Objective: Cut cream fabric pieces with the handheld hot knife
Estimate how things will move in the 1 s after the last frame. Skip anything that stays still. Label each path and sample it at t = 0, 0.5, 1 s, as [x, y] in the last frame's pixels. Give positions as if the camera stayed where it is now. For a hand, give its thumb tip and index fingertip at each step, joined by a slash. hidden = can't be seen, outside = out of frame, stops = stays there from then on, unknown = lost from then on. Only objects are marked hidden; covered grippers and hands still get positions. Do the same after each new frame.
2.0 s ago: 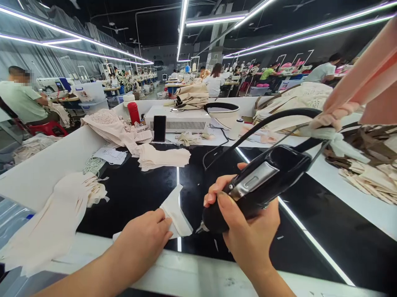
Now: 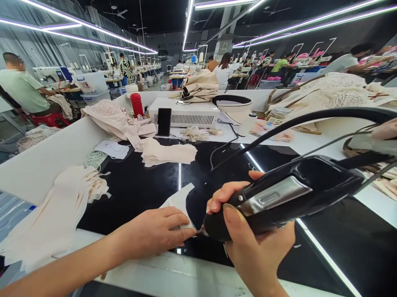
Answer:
black handheld hot knife: [282, 198] [283, 188] [268, 182]
right hand: [218, 197]/[253, 174] [221, 188]/[251, 168] [216, 183]/[245, 165]

